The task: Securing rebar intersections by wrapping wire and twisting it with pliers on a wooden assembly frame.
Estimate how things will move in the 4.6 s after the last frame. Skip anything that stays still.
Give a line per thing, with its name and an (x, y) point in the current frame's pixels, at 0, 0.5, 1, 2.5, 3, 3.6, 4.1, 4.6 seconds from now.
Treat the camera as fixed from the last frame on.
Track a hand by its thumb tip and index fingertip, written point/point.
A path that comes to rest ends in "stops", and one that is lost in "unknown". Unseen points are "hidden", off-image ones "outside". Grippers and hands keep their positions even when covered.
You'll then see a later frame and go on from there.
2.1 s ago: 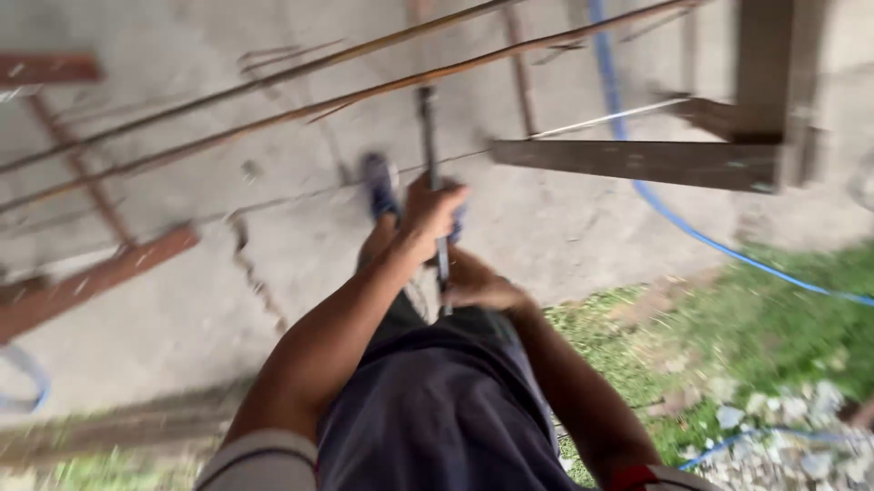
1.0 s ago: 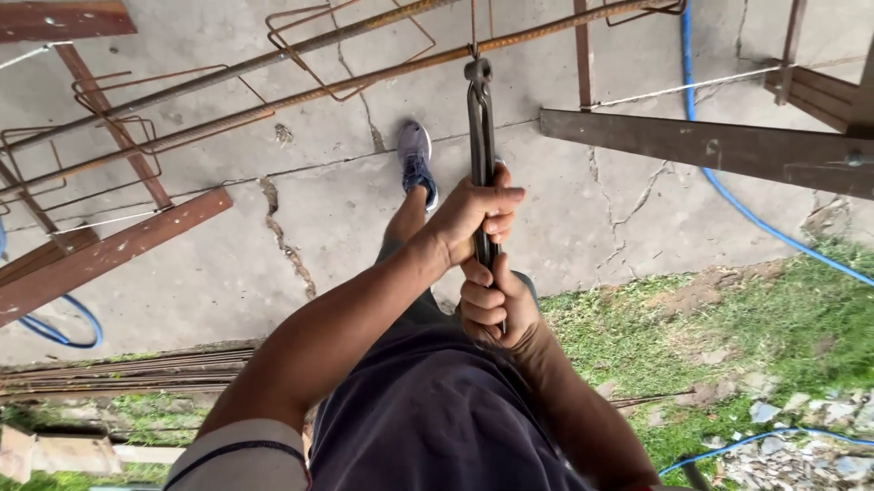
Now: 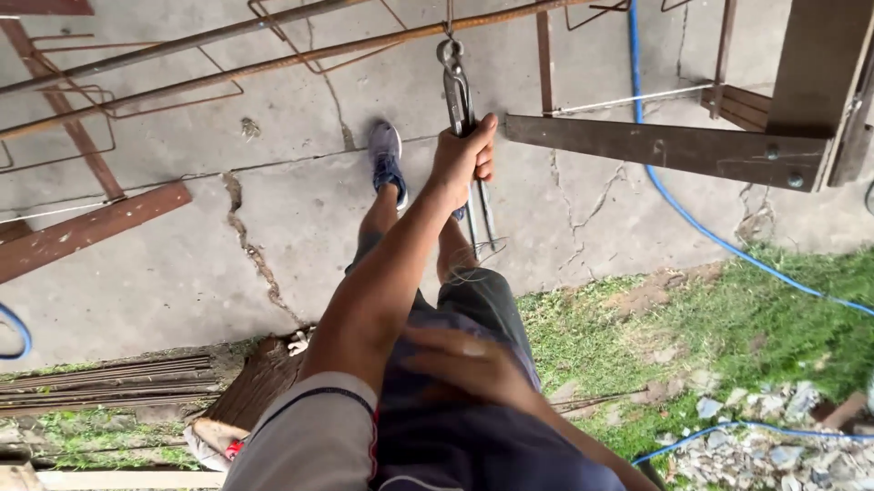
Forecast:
long steel tying pliers: (464, 134) (464, 129) (461, 130) (745, 244) (688, 197) (851, 235) outside (810, 116)
coil of thin tie wire: (489, 248) (505, 234) (521, 220) (430, 110) (418, 160) (408, 201) (436, 194) (409, 242)
left hand: (493, 116)/(479, 146) (488, 118)/(483, 122) (485, 110)/(481, 133) (399, 141)/(404, 146) unknown
right hand: (428, 330)/(441, 296) (458, 220)/(469, 231) (462, 236)/(464, 223) (669, 271)/(777, 263) (703, 181)/(687, 164) outside outside (828, 129)/(857, 128)

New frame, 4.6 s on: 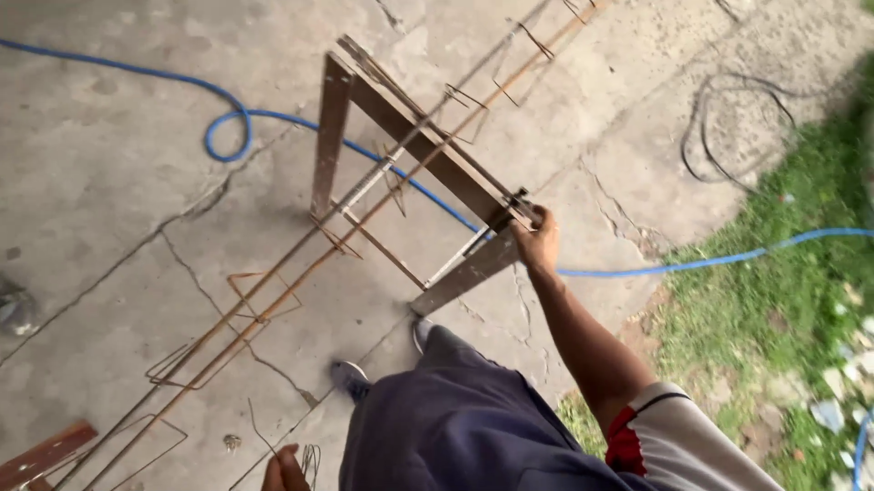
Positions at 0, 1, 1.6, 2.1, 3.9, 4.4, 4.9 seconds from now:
coil of thin tie wire: (300, 461) hidden outside outside (441, 485) (446, 472) (363, 465)
left hand: (283, 451)/(302, 447) (250, 421)/(283, 413) outside/(243, 489) outside/(339, 483) unknown
right hand: (512, 221)/(534, 207) (388, 449)/(370, 421) outside outside (411, 451)/(398, 447) (424, 445)/(411, 443) (336, 433)/(332, 423)

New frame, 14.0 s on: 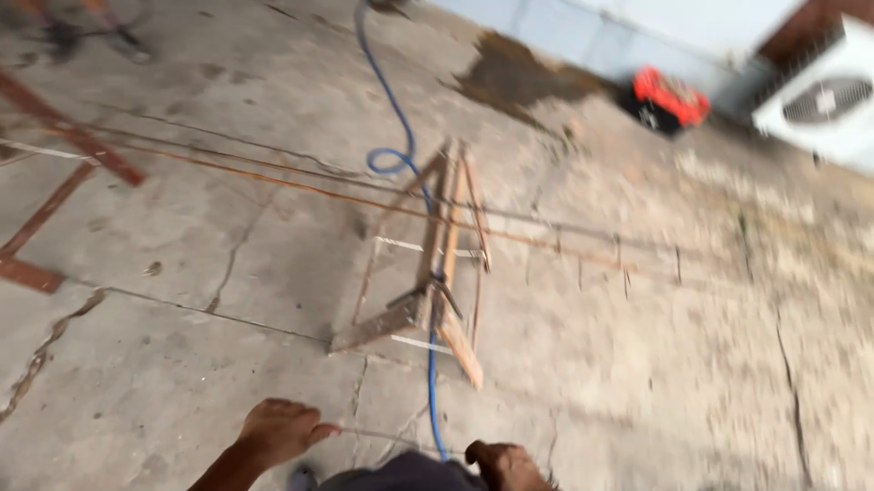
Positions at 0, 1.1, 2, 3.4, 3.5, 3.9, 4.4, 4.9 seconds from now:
coil of thin tie wire: (457, 447) hidden (491, 330) (672, 317) (662, 320) (626, 313) (583, 281) (575, 275)
rectangular wire stirrup: (568, 256) (568, 256) (568, 256) (568, 256) (568, 256) (568, 256) (551, 255) (539, 247)
left hand: (338, 430)/(302, 435) (385, 235)/(367, 197) (485, 288)/(489, 303) (559, 295)/(553, 275) (555, 292)/(550, 267) (546, 276)/(542, 255) (558, 283)/(539, 259) (559, 270)/(538, 259)
right hand: (487, 465)/(470, 458) (583, 375)/(576, 373) (509, 359)/(503, 360) (654, 256)/(651, 253) (645, 260)/(641, 259) (610, 269)/(606, 265) (558, 248)/(562, 242) (549, 239)/(554, 235)

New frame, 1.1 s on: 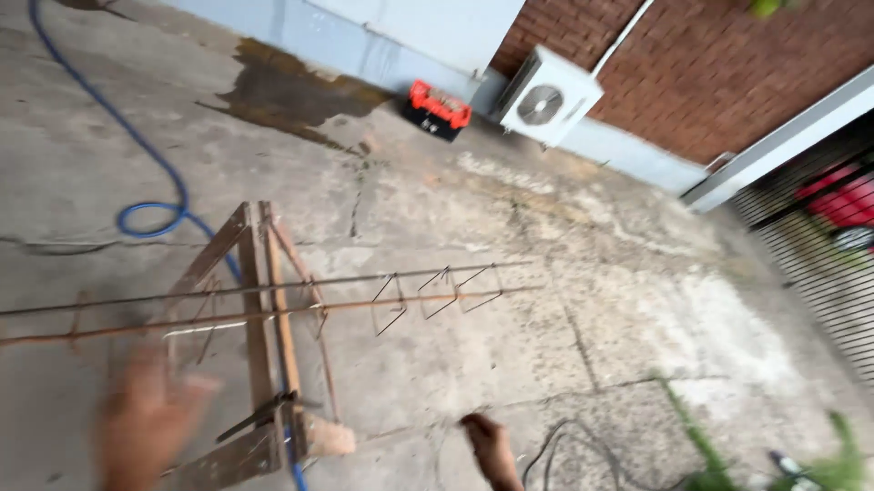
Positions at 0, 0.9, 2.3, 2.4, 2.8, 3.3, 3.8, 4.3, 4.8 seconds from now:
coil of thin tie wire: hidden (373, 431) (515, 337) (509, 343) (481, 346) (435, 322) stops
left hand: (206, 383)/(160, 345) (355, 390)/(363, 403) (421, 350)/(410, 331) (416, 347)/(405, 324) (399, 326)/(390, 307) (412, 330)/(388, 312) (410, 317)/(388, 312) (404, 320)/(391, 319) (405, 326)/(392, 325)
right hand: (466, 425)/(459, 424) (401, 452)/(394, 454) (486, 284)/(483, 282) (480, 290)/(477, 289) (455, 305)/(451, 301) (402, 294)/(404, 287) (392, 288)/(395, 283) stops

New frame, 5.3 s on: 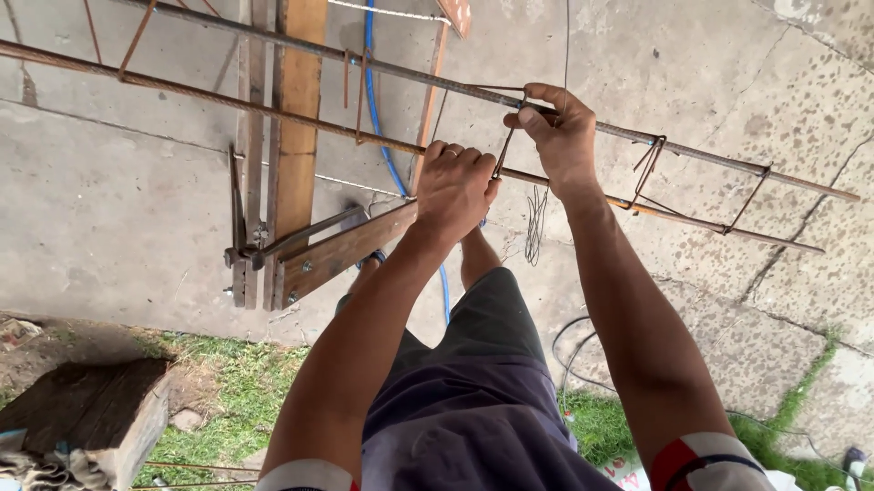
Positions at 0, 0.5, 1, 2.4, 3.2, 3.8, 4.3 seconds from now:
coil of thin tie wire: (535, 221) (532, 233) (533, 230) (528, 221) (534, 211) (538, 205) (544, 30)
left hand: (496, 180)/(483, 171) (493, 186)/(480, 181) (493, 189)/(509, 141) (484, 171)/(488, 179) (494, 173)/(501, 169) (484, 176)/(492, 162) (483, 175)/(488, 169)
right hand: (522, 111)/(526, 91) (510, 106)/(518, 99) (507, 105)/(517, 106) (520, 106)/(518, 100) (508, 102)/(506, 89) stops

